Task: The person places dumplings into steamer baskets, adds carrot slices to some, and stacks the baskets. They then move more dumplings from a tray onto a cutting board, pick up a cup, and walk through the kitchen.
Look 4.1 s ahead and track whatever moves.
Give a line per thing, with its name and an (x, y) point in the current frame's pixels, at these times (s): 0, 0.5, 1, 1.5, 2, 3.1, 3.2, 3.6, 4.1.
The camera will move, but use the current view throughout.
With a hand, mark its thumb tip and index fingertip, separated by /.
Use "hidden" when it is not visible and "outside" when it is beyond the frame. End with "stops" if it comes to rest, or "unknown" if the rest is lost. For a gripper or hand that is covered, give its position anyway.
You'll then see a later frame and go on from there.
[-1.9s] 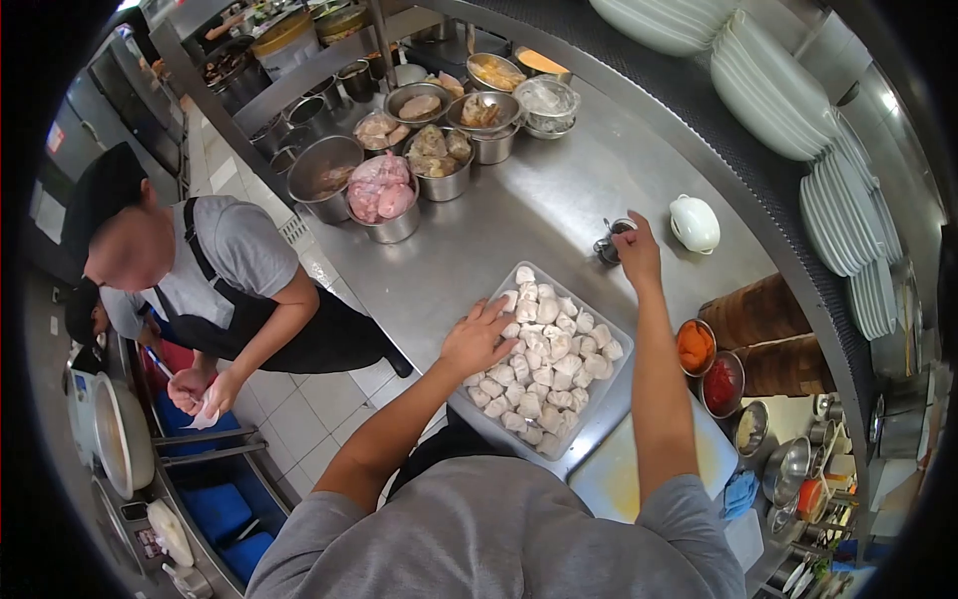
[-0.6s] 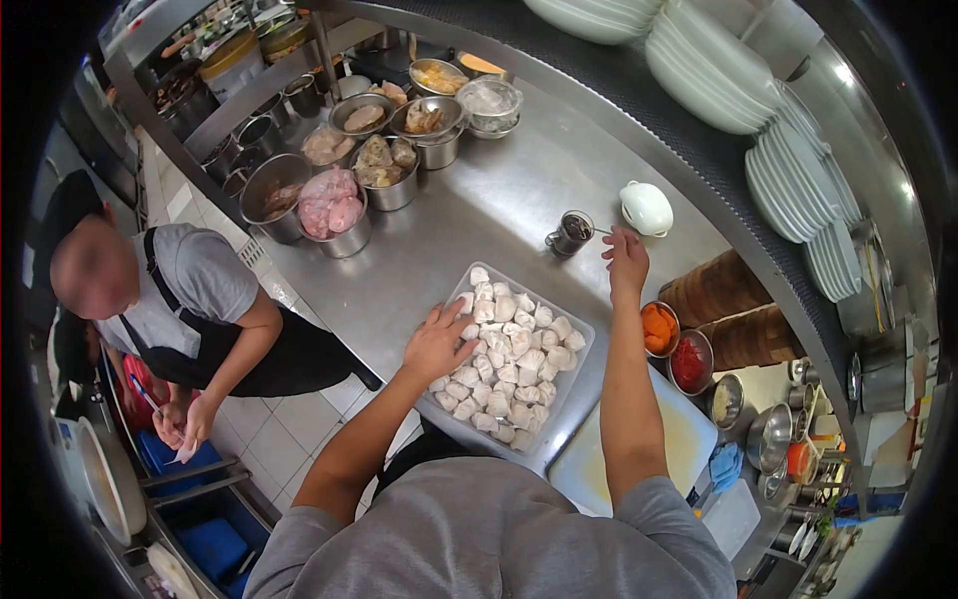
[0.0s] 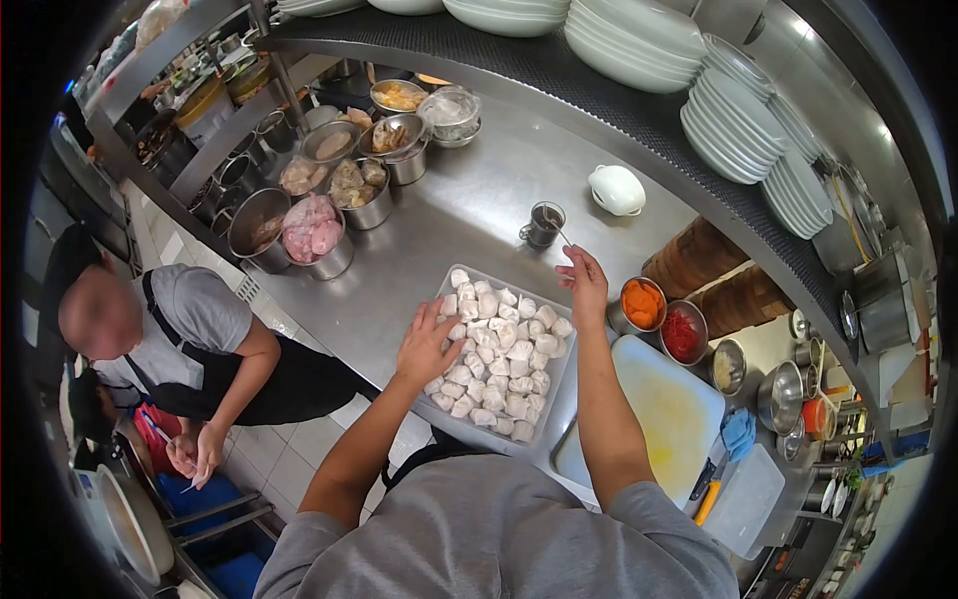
glass mug of dark drink: (543, 225) (543, 225) (545, 226) (546, 227) (563, 240) (704, 585) outside outside outside
long metal spoon: (561, 235) (615, 329) (656, 492) (586, 584) (562, 585) (589, 567) stops
left hand: (462, 342)/(456, 317) (490, 252)/(487, 250) (525, 230)/(528, 235) (536, 231)/(537, 244) (548, 240)/(541, 255) (697, 582)/(674, 577) outside outside outside
right hand: (578, 256)/(573, 247) (622, 341)/(617, 329) (646, 525)/(644, 518) outside/(579, 595) (567, 593)/(563, 592) (596, 567)/(591, 566) (593, 570)/(588, 569) stops

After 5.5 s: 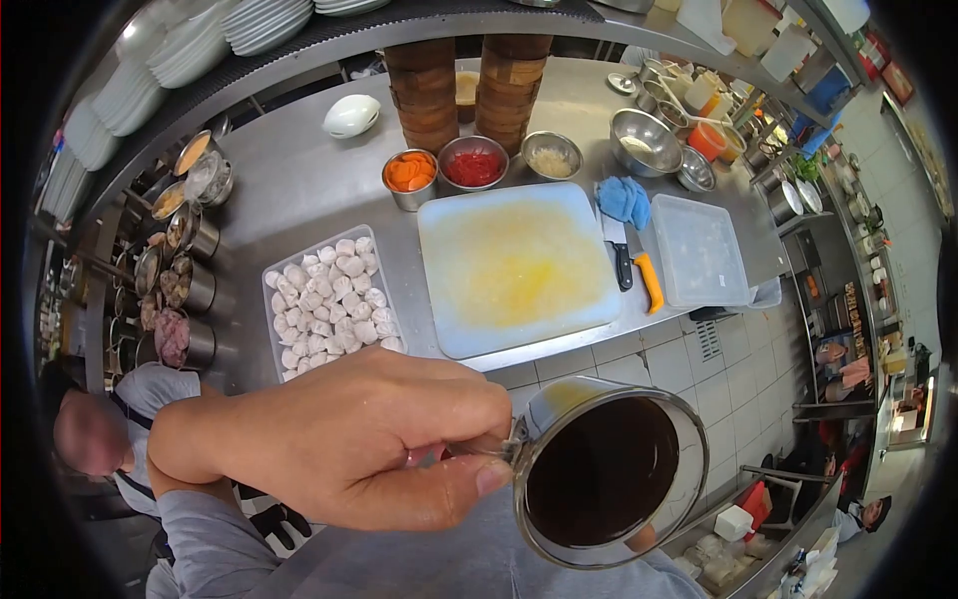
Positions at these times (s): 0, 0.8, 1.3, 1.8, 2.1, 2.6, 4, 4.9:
glass mug of dark drink: (606, 472) (612, 493) (606, 504) (540, 504) (455, 449) (362, 231) (359, 189) (359, 189)
long metal spoon: hidden (592, 412) (592, 411) (587, 412) (583, 412) (577, 412) (613, 495) (769, 449)
left hand: (481, 485)/(440, 469) (456, 573)/(430, 528) outside/(426, 548) (375, 595)/(369, 534) (334, 449)/(320, 435) (321, 249)/(326, 266) (324, 200)/(316, 194) (696, 371)/(693, 366)
right hand: (602, 419)/(599, 421) (599, 408)/(596, 411) (599, 408)/(596, 410) (596, 406)/(593, 409) (594, 409)/(591, 412) (588, 409)/(586, 413) (622, 498)/(617, 498) (759, 469)/(760, 464)

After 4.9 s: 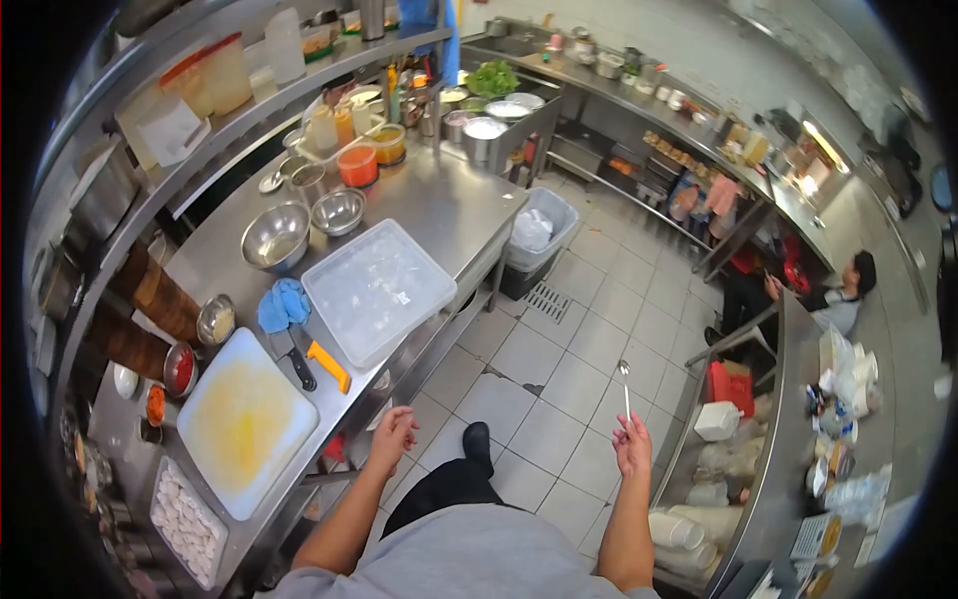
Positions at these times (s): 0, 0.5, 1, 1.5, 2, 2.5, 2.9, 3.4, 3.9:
long metal spoon: (626, 392) (669, 322) (691, 279) (662, 206) (678, 93) (654, 63) hidden hidden hidden
left hand: (409, 417)/(410, 410) (480, 296)/(486, 305) (561, 290)/(556, 293) (572, 257)/(567, 265) (582, 146)/(579, 150) (615, 196)/(613, 203) (634, 194)/(632, 202) (657, 209)/(658, 218) (666, 244)/(665, 252)
right hand: (628, 423)/(630, 413) (666, 455)/(660, 454) (698, 294)/(694, 294) (673, 215)/(670, 217) (685, 102)/(682, 104) (659, 63)/(658, 66) (652, 51)/(648, 53) (625, 60)/(621, 60) (613, 154)/(609, 159)

